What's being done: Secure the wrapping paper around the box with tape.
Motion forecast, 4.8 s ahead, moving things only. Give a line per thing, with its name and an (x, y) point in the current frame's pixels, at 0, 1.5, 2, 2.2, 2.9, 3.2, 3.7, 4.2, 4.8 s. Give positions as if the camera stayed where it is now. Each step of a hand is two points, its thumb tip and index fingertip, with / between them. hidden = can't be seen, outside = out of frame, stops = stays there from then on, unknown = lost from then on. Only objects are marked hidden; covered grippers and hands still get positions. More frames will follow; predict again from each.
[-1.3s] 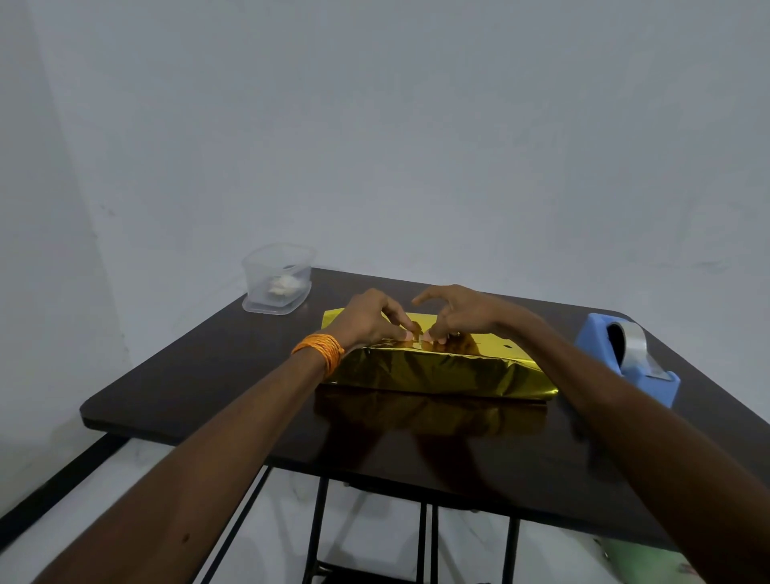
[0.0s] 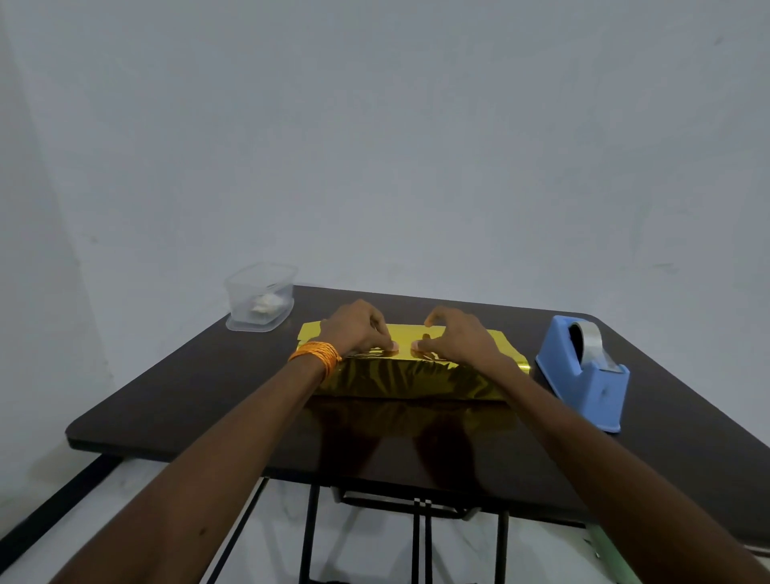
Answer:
left hand: (400, 348)/(388, 344) (604, 391)/(575, 377) (609, 394)/(576, 379) (608, 394)/(575, 384) (551, 346)/(553, 335) (452, 318)/(447, 315) (441, 338)/(433, 331) (441, 340)/(433, 331) (447, 326)/(430, 334)
right hand: (414, 341)/(428, 323) (596, 351)/(612, 362) (610, 359)/(618, 377) (611, 369)/(621, 388) (604, 364)/(615, 384) (496, 350)/(489, 298) (465, 332)/(445, 306) (457, 345)/(441, 318) (474, 341)/(472, 317)

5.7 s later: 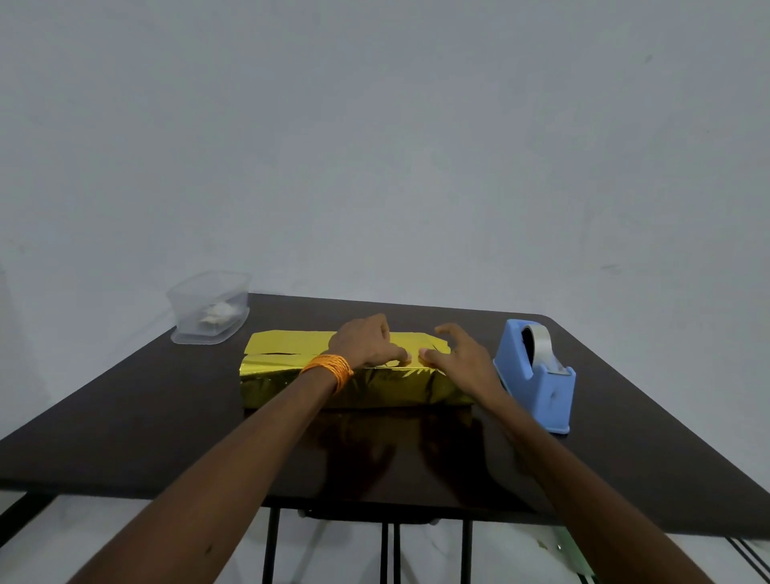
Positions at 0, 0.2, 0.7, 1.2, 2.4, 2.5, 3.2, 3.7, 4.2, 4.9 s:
piece of clear tape: hidden hidden hidden hidden hidden hidden (333, 313) (324, 330) (319, 325) (305, 333)
left hand: (409, 355)/(386, 340) (408, 357)/(386, 341) (518, 371)/(508, 360) (553, 394)/(529, 370) (542, 395)/(526, 368) (514, 376)/(511, 357) (314, 348)/(313, 349) (304, 357)/(294, 355) stops
right hand: (419, 349)/(434, 331) (451, 351)/(459, 332) (561, 357)/(577, 383) (550, 352)/(557, 362) (579, 392)/(589, 414) (564, 375)/(564, 385) (342, 340)/(333, 318) (338, 345)/(329, 332) (329, 332)/(328, 334) (315, 346)/(300, 320)

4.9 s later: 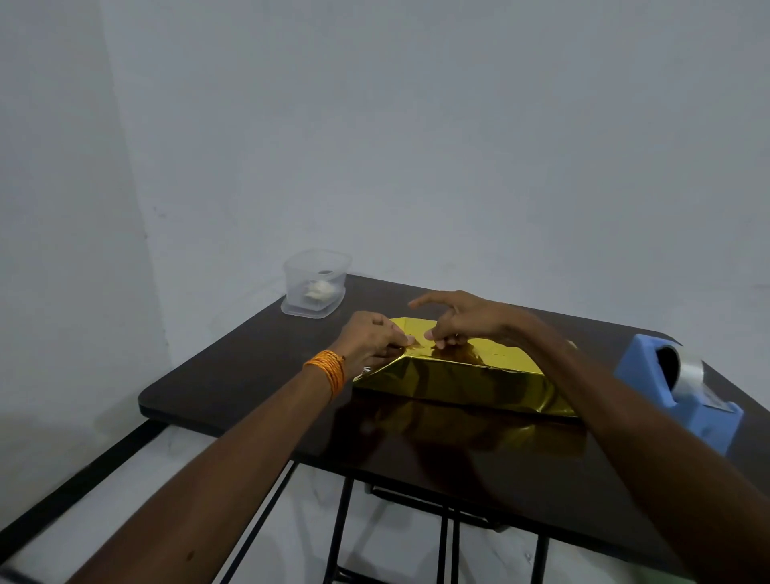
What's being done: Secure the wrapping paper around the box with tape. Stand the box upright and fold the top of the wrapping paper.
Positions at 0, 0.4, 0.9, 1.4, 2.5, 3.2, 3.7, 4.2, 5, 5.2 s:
box wrapped in gold foil paper: (467, 368) (465, 369) (469, 370) (473, 369) (473, 367) (477, 364) (470, 373) (495, 313) (515, 316) (517, 322)
left hand: (413, 341)/(403, 335) (410, 340)/(404, 336) (404, 338)/(406, 335) (417, 346)/(406, 341) (414, 344)/(405, 341) (457, 317)/(431, 336) (445, 318)/(449, 352) (437, 268)/(450, 295) (535, 294)/(483, 259) (531, 310)/(502, 250)
right hand: (427, 335)/(411, 307) (424, 341)/(413, 308) (450, 339)/(444, 323) (441, 345)/(436, 322) (454, 343)/(440, 321) (497, 358)/(497, 359) (522, 398)/(513, 346) (530, 337)/(538, 297) (553, 274)/(566, 272) (521, 272)/(545, 256)

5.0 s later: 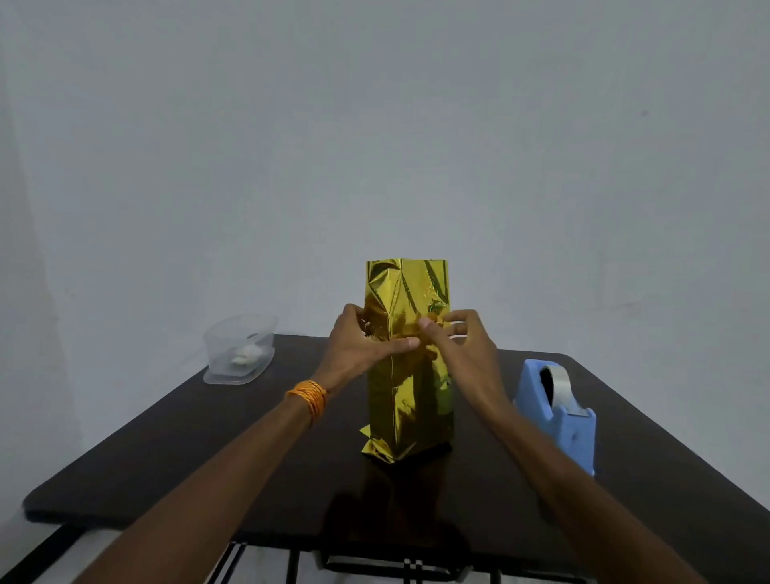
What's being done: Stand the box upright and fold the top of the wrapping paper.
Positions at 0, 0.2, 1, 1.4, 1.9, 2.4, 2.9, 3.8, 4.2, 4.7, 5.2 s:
box wrapped in gold foil paper: (409, 359) (408, 365) (427, 366) (425, 368) (430, 368) (426, 370) (423, 372) (422, 379) stops
left hand: (416, 338)/(376, 312) (411, 353)/(388, 304) (412, 330)/(388, 277) (413, 266)/(412, 253) (400, 271)/(403, 278) (435, 286)/(427, 277) (370, 257)/(371, 267) (424, 310)/(428, 306) (421, 311)/(430, 308) (425, 313)/(425, 305) (427, 316)/(426, 309)
right hand: (426, 320)/(443, 316) (395, 323)/(424, 305) (451, 348)/(464, 304) (448, 348)/(460, 306) (452, 347)/(462, 307) (446, 341)/(468, 296) (445, 318)/(443, 313) (433, 305)/(426, 310) (440, 308)/(435, 308) (437, 307)/(431, 306) (475, 301)/(464, 304)

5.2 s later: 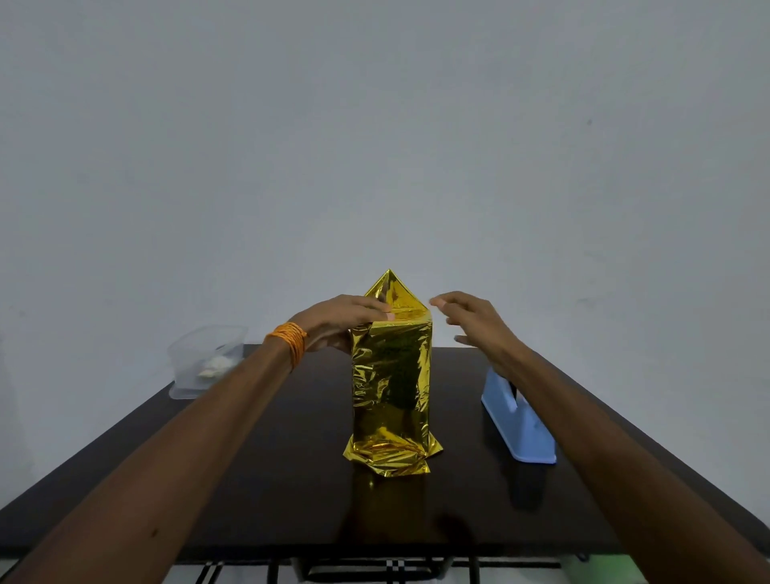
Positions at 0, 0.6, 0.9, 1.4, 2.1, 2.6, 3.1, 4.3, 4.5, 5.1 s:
piece of clear tape: hidden hidden hidden hidden hidden (550, 402) (463, 332) hidden hidden (384, 284)
left hand: (394, 318)/(393, 312) (393, 317)/(393, 316) (394, 317)/(393, 316) (394, 317)/(392, 318) (394, 316)/(389, 314) (394, 317)/(395, 317) (394, 317)/(392, 312) (394, 315)/(390, 309) (395, 313)/(391, 306) (379, 285)/(385, 267)
right hand: (439, 302)/(430, 305) (530, 396)/(542, 403) (525, 398)/(537, 402) (528, 389)/(534, 392) (532, 405)/(530, 415) (555, 403)/(552, 413) (468, 337)/(464, 333) (405, 307)/(401, 277) (395, 319)/(390, 284) (412, 304)/(390, 288)

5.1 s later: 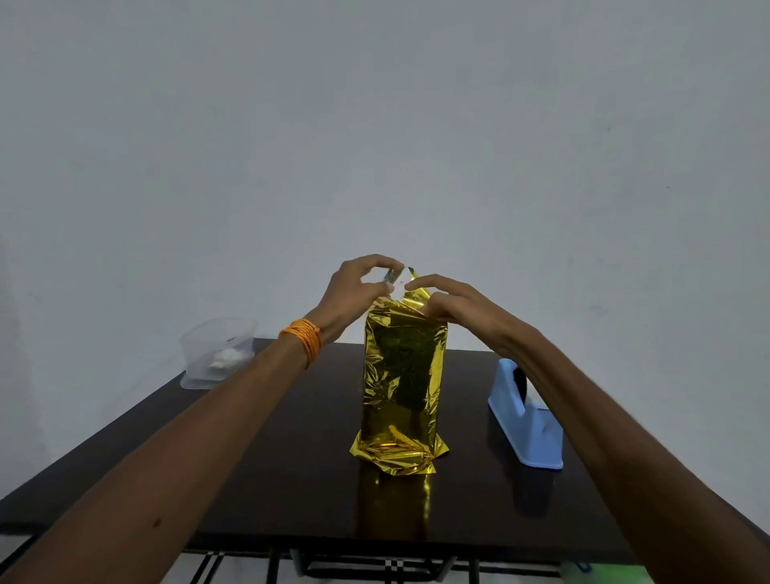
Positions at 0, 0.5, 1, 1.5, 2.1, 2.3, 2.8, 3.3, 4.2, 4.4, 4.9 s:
piece of clear tape: (398, 284) (417, 278) (423, 279) (423, 275) (426, 277) (423, 280) (431, 285) (422, 281) hidden hidden hidden
left hand: (393, 285)/(400, 267) (410, 289)/(417, 274) (422, 280)/(420, 276) (416, 278)/(417, 274) (420, 281)/(424, 274) (421, 280)/(423, 279) (426, 295)/(427, 293) (412, 282)/(411, 279) (404, 287)/(414, 278) (404, 280)/(403, 287) (397, 293)/(396, 295)
right hand: (426, 305)/(404, 288) (438, 289)/(416, 283) (446, 285)/(424, 281) (446, 282)/(419, 279) (453, 273)/(422, 281) (452, 273)/(421, 282) (439, 282)/(428, 281) (433, 285)/(427, 282) (427, 286)/(423, 279) (426, 297)/(422, 278) (410, 309)/(405, 274)

